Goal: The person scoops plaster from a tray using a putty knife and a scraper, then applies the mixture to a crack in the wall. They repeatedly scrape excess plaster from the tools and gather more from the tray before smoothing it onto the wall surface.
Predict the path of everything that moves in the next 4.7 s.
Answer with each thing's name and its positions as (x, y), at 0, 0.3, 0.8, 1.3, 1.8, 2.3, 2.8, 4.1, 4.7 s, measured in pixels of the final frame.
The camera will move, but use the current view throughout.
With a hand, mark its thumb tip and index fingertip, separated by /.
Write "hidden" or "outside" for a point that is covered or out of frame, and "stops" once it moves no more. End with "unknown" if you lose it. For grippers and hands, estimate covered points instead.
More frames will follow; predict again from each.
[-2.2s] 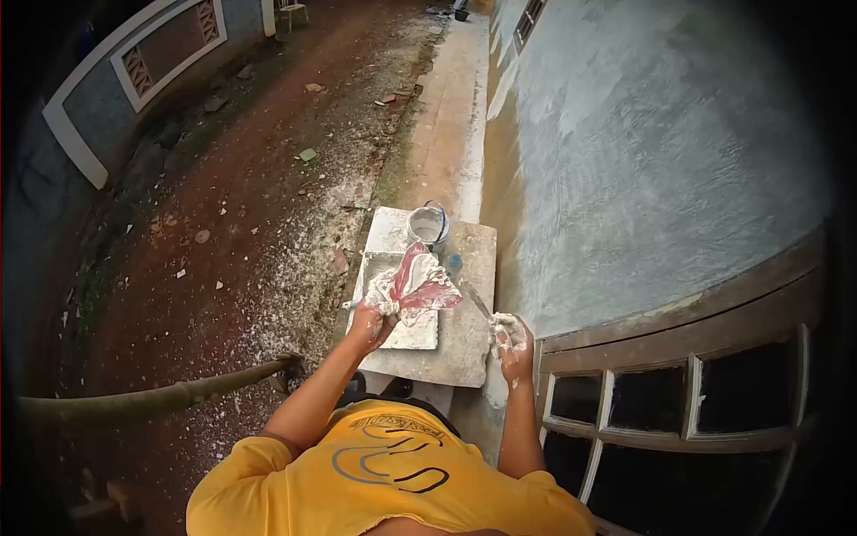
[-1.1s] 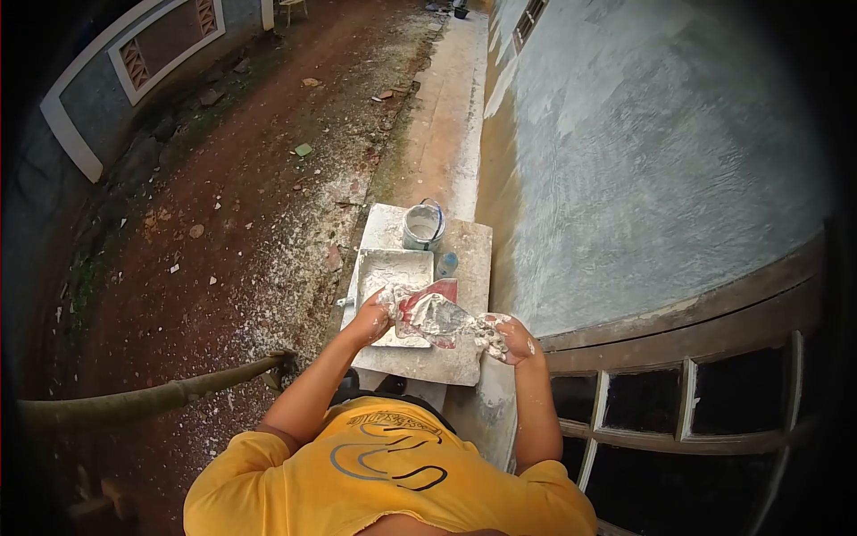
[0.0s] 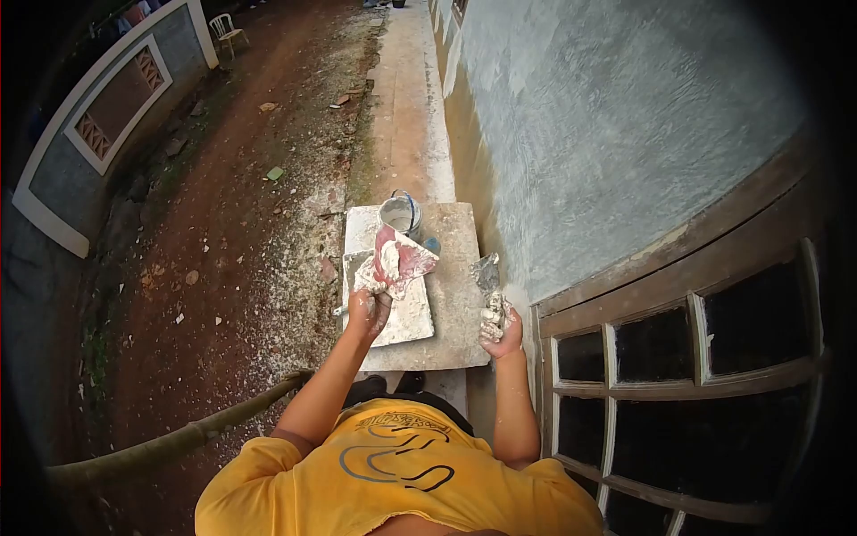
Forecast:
wide red scraper: (395, 263) (420, 255) (522, 431) outside outside outside outside outside outside
metal putty knife: (490, 288) (489, 322) (497, 498) outside outside outside outside outside hidden
left hand: (376, 283)/(378, 267) (396, 276)/(402, 262) (495, 431)/(512, 419) outside outside outside outside outside outside
right hand: (501, 302)/(495, 302) (506, 339)/(495, 336) (486, 515)/(493, 508) outside outside outside outside outside unknown

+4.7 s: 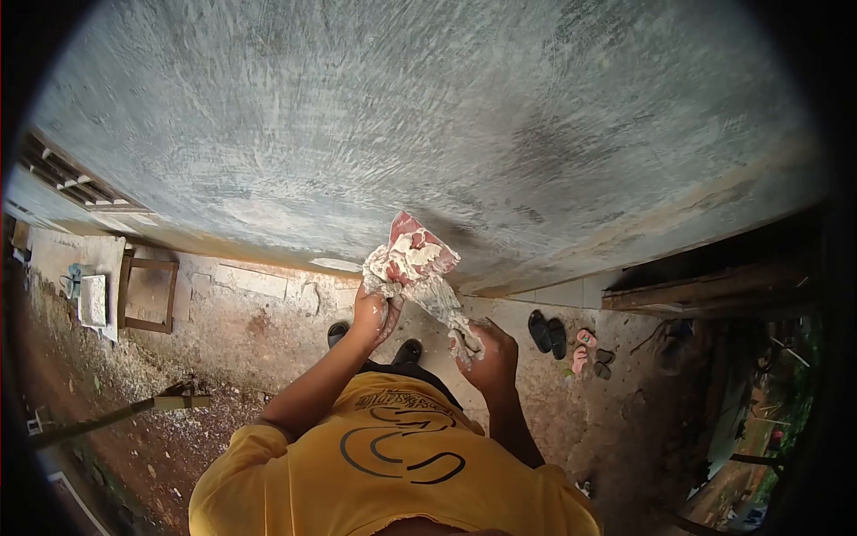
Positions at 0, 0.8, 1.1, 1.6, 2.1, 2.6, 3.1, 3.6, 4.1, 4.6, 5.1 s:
wide red scraper: (411, 255) (332, 240) (302, 230) (288, 240) (273, 243) (294, 241) (316, 251) (325, 231) (430, 254) (465, 307) (449, 317)
metal putty knife: (445, 308) (380, 272) (357, 267) (301, 256) (339, 262) (311, 272) (341, 276) (413, 267) (462, 290) (491, 321) (471, 328)
left hand: (389, 284)/(388, 260) (320, 269)/(321, 251) (287, 261)/(287, 237) (284, 274)/(278, 248) (261, 275)/(258, 253) (288, 283)/(280, 256) (302, 282)/(301, 263) (301, 258)/(305, 236) (429, 296)/(415, 273) (467, 340)/(454, 324) (446, 344)/(439, 328)
right hand: (458, 340)/(466, 320) (407, 288)/(395, 279) (371, 292)/(379, 279) (308, 285)/(315, 271) (365, 281)/(353, 272) (319, 306)/(326, 297) (370, 290)/(358, 282) (437, 297)/(433, 281) (469, 325)/(478, 309) (501, 351)/(507, 325) (480, 349)/(487, 327)

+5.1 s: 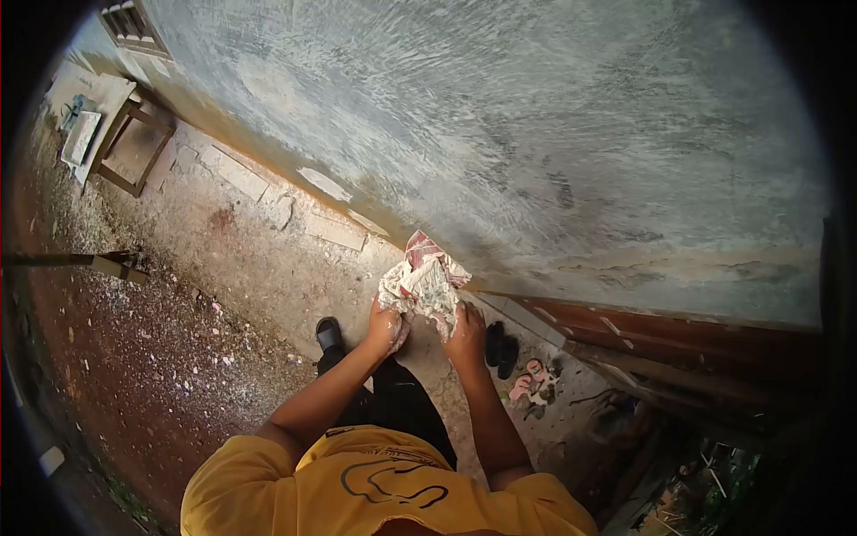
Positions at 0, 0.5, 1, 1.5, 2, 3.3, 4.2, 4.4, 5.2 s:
wide red scraper: (418, 271) (454, 304) (495, 332) (467, 341) (442, 339) (449, 343) (449, 346) (455, 347) (447, 347)
metal putty knife: (438, 295) (479, 333) (531, 343) (495, 304) (464, 282) (465, 274) (474, 285) (476, 277) (459, 281)
left hand: (401, 300)/(401, 279) (437, 335)/(437, 310) (482, 352)/(482, 334) (453, 363)/(453, 346) (431, 352)/(428, 339) (440, 358)/(435, 344) (440, 363)/(435, 349) (444, 364)/(439, 350) (437, 362)/(432, 351)
right hand: (438, 322)/(457, 300) (480, 358)/(496, 340) (529, 364)/(544, 341) (495, 316)/(500, 312) (464, 293)/(471, 286) (469, 284)/(473, 277) (477, 294)/(481, 287) (477, 286)/(482, 279) (463, 290)/(465, 287)

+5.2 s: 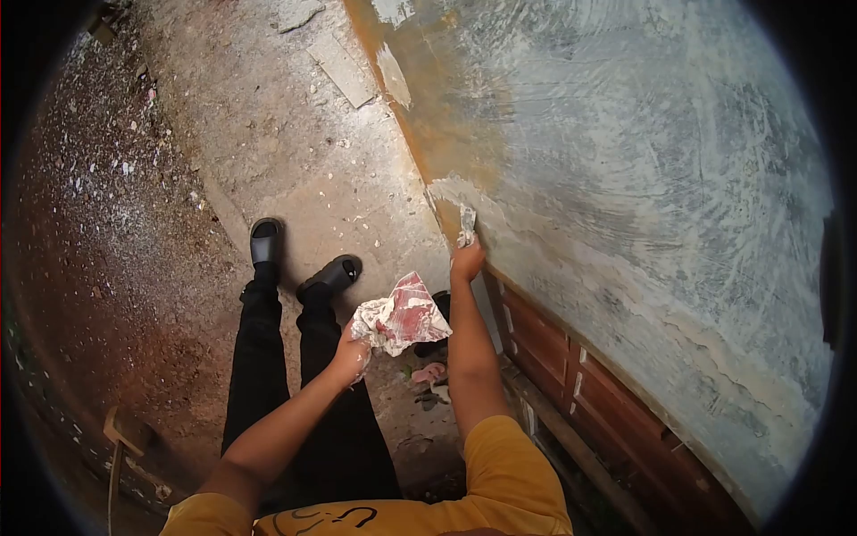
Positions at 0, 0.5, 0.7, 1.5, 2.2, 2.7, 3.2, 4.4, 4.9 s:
wide red scraper: (406, 316) (391, 310) (390, 313) (409, 249) (444, 278) (451, 260) (453, 260) (405, 274) (374, 289)
metal putty knife: (467, 224) (454, 220) (470, 207) (454, 299) (471, 272) (457, 280) (456, 308) (472, 247) (439, 202)
left hand: (377, 331)/(377, 308) (367, 330)/(366, 305) (364, 331)/(364, 305) (382, 268)/(383, 245) (431, 294)/(430, 264) (423, 290)/(424, 251) (434, 295)/(430, 258) (384, 301)/(382, 272) (363, 303)/(357, 286)
right hand: (464, 239)/(470, 236) (452, 233)/(458, 229) (468, 223)/(472, 222) (449, 329)/(463, 318) (470, 295)/(479, 286) (478, 296)/(465, 290) (456, 335)/(463, 327) (465, 265)/(469, 258) (428, 213)/(439, 208)

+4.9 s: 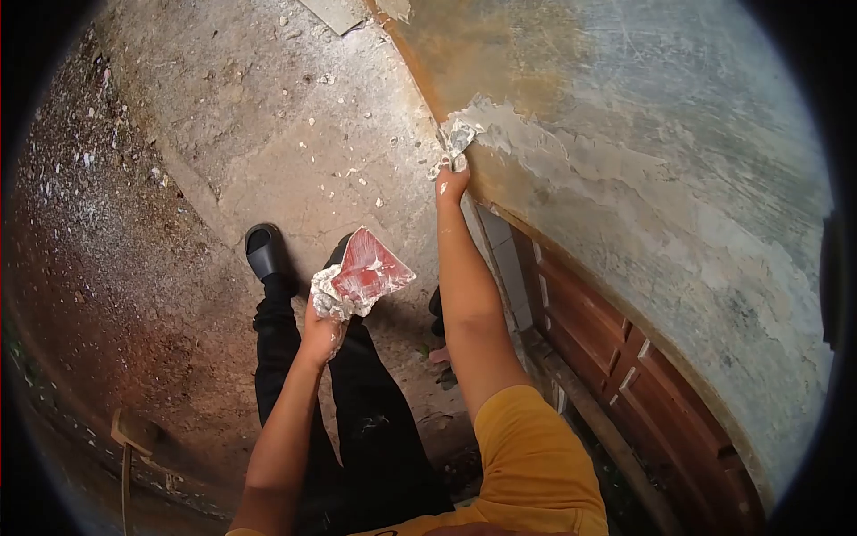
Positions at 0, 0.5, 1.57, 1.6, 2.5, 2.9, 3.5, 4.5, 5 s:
wide red scraper: (364, 273) (381, 283) (381, 289) (379, 289) (358, 292) (361, 289) (362, 289) outside hidden
metal putty knife: (458, 142) (462, 145) (478, 149) (480, 151) (461, 142) (451, 139) (475, 148) (607, 413) hidden
left hand: (346, 298)/(338, 271) (361, 310)/(352, 280) (359, 326)/(350, 287) (358, 325)/(349, 287) (342, 324)/(331, 291) (343, 319)/(332, 290) (343, 328)/(332, 289) outside unknown
right hand: (443, 157)/(459, 151) (455, 162)/(462, 154) (471, 170)/(479, 164) (474, 171)/(482, 165) (455, 161)/(461, 159) (447, 151)/(456, 152) (474, 168)/(478, 167) (589, 439)/(603, 415) unknown

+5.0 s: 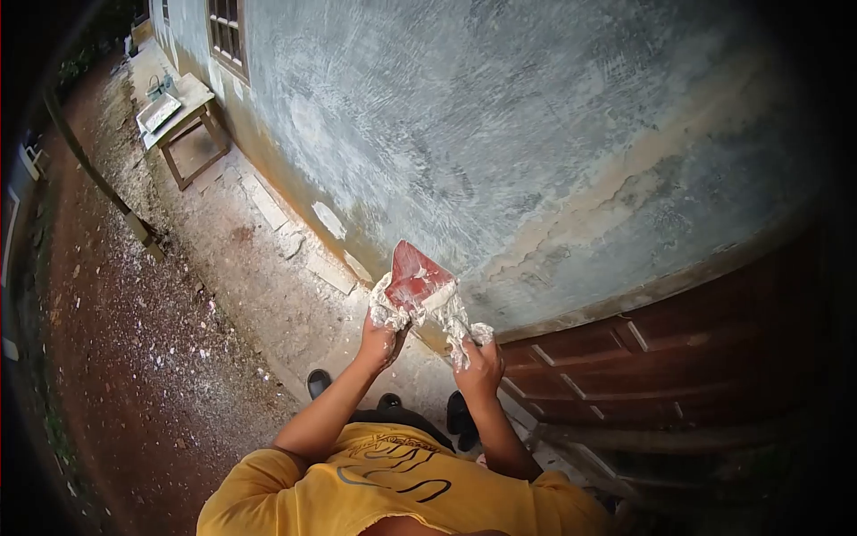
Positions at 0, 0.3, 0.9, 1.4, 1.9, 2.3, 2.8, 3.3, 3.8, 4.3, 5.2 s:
wide red scraper: (410, 283) (426, 277) (448, 331) (429, 331) (419, 296) (425, 264) (456, 297) (410, 295) (417, 277) (471, 273) (472, 291)
metal putty knife: (451, 315) (458, 303) (506, 341) (468, 334) (496, 315) (492, 329) (487, 309) (458, 311) (519, 293) (498, 316) (563, 319)
left hand: (401, 312)/(395, 287) (413, 311)/(411, 278) (420, 330)/(439, 314) (405, 316)/(424, 310) (390, 297)/(406, 285) (401, 289)/(400, 264) (432, 317)/(438, 295) (391, 304)/(395, 284) (395, 290)/(399, 270) (449, 308)/(450, 281) (449, 308)/(453, 284)
right hand: (459, 350)/(463, 338) (448, 346)/(460, 331) (527, 363)/(521, 339) (489, 342)/(478, 331) (517, 323)/(508, 319) (497, 358)/(501, 347) (480, 346)/(486, 337) (479, 325)/(474, 316) (529, 317)/(530, 305) (488, 350)/(496, 344) (567, 342)/(562, 334)

